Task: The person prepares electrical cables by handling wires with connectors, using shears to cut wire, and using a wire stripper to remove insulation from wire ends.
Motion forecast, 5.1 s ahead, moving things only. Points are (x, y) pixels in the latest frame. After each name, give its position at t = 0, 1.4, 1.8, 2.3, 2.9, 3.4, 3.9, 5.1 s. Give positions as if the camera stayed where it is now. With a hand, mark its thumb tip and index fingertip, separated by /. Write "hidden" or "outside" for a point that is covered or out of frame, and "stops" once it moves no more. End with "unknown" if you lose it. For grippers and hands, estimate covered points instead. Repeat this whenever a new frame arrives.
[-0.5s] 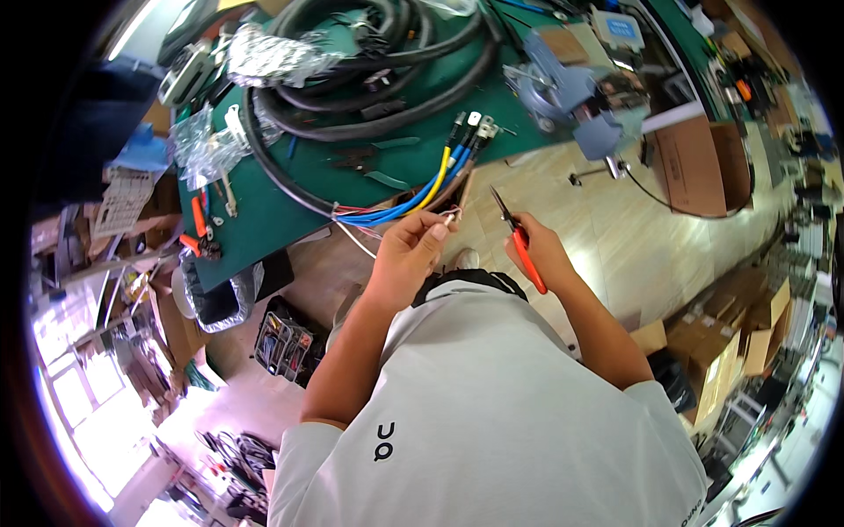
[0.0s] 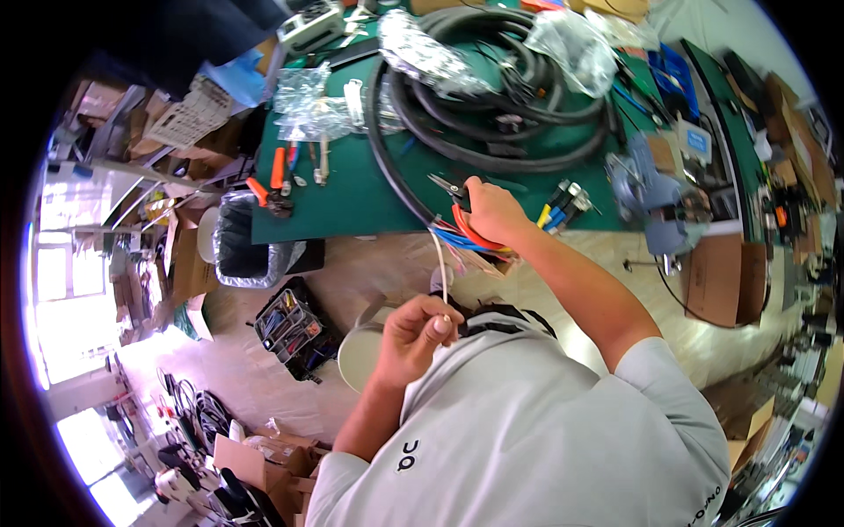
orange-handled shears: (466, 213) (350, 155) stops
black wire stripper with green handles: hidden (495, 192) (610, 238) (592, 268) (583, 270) (582, 273) (548, 251) (515, 195)
thin white wire: (443, 274) (451, 238) (535, 226) (493, 246) (490, 244) (489, 245) (464, 237) (469, 238)
left hand: (446, 318)/(453, 321) (449, 244)/(463, 248) (536, 227)/(537, 236) (565, 258)/(562, 258) (561, 265)/(559, 264) (552, 268)/(551, 268) (521, 246)/(528, 249) (536, 253)/(537, 260)
right hand: (460, 214)/(470, 194) (491, 212)/(501, 182) (591, 263)/(587, 217) (587, 290)/(598, 243) (583, 299)/(593, 262) (578, 302)/(581, 269) (562, 280)/(547, 246) (545, 253)/(546, 219)

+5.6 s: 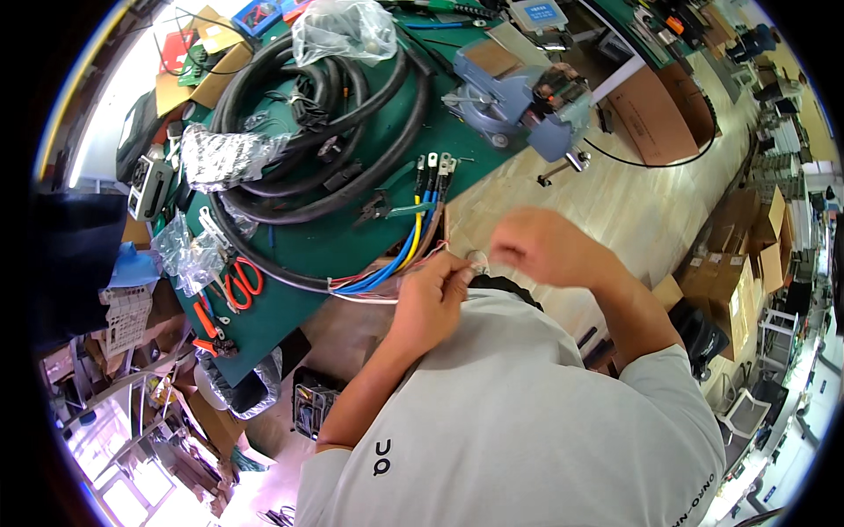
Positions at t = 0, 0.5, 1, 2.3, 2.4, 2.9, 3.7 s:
thin white wire: (389, 302) (411, 295) (417, 289) (396, 284) (389, 286) (382, 289) (441, 291)
left hand: (463, 270)/(462, 273) (480, 265)/(481, 263) (483, 284)/(484, 276) (447, 290)/(451, 286) (439, 294)/(445, 289) (436, 296)/(437, 292) (431, 294)/(430, 293)
right hand: (503, 249)/(514, 242) (499, 265)/(499, 252) (519, 272)/(525, 267) (516, 283)/(526, 280) (518, 291)/(529, 289) (515, 312)/(530, 308) (515, 305)/(522, 302)

